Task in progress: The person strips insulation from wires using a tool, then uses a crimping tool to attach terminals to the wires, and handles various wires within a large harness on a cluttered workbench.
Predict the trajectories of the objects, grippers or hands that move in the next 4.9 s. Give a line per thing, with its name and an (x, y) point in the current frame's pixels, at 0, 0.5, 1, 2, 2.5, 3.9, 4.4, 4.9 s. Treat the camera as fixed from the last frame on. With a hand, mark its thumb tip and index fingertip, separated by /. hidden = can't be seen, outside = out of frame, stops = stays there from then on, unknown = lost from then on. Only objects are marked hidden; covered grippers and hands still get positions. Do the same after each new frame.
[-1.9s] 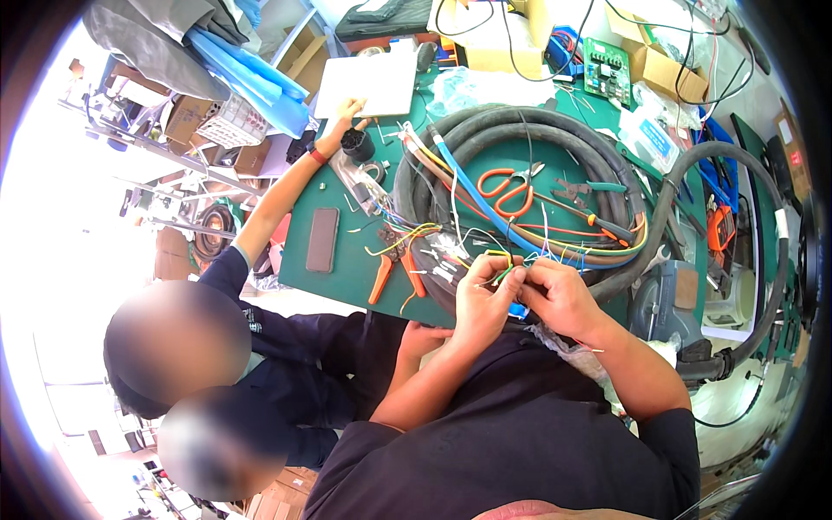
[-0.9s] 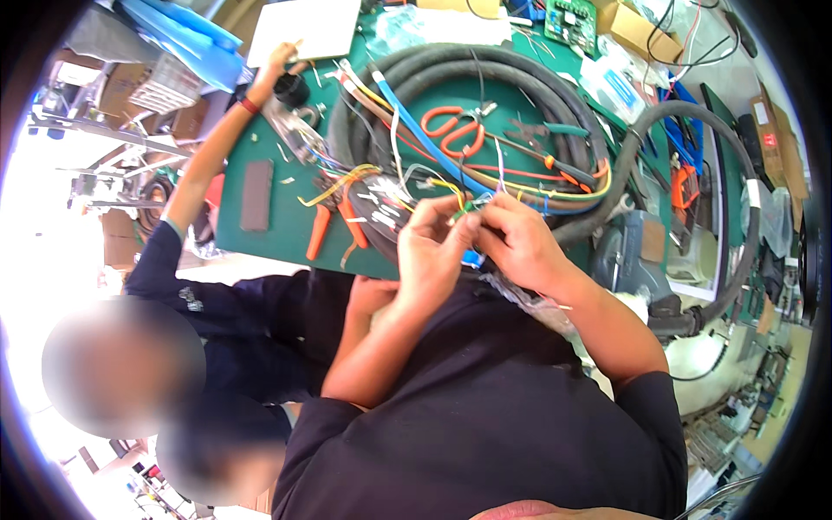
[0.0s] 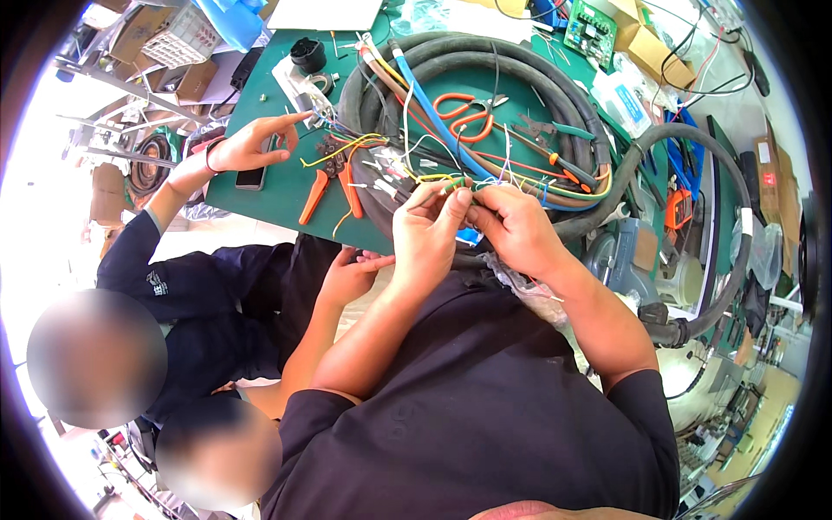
bunch of yellow, green and black wires: (458, 183) (477, 180) (476, 178) (450, 181) (420, 216) (492, 199) (480, 197) (479, 199)
multicolored wire bunch with white terminals: (341, 139) (341, 139) (341, 139) (341, 139) (341, 139) (341, 139) (335, 133) (326, 114)
left hand: (465, 192)/(465, 183) (468, 191)/(463, 177) (471, 184)/(466, 168) (469, 194)/(470, 183) (450, 212)/(455, 210) (349, 186)/(351, 194) (359, 128)/(357, 131) (352, 126)/(343, 121)
right hand: (471, 213)/(475, 214) (478, 201)/(486, 207) (479, 197)/(489, 206) (468, 212)/(474, 207) (599, 178)/(591, 171) (477, 210)/(476, 216) (470, 207)/(466, 214) (473, 210)/(468, 216)

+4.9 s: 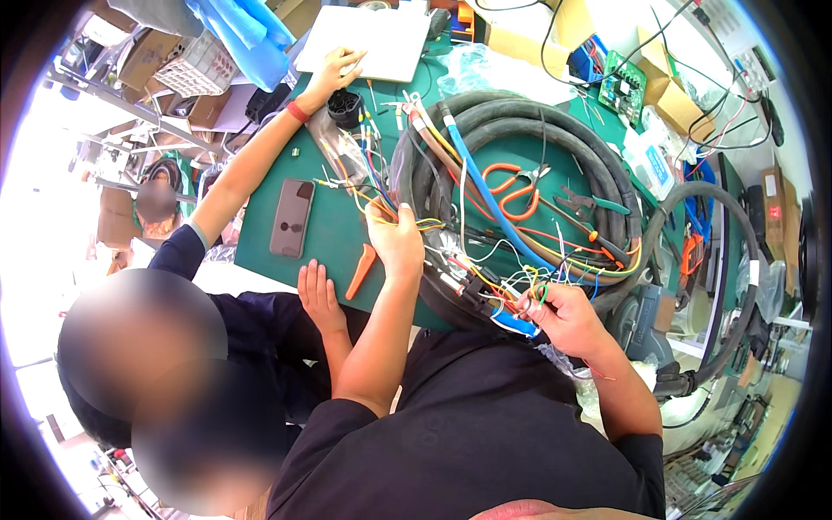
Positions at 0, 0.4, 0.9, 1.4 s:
multicolored wire bunch with white terminals: (378, 192) (401, 172) (433, 180) (455, 208)
left hand: (403, 203)/(393, 196) (417, 183)/(418, 167) (441, 187)/(454, 200) (466, 218)/(476, 232)

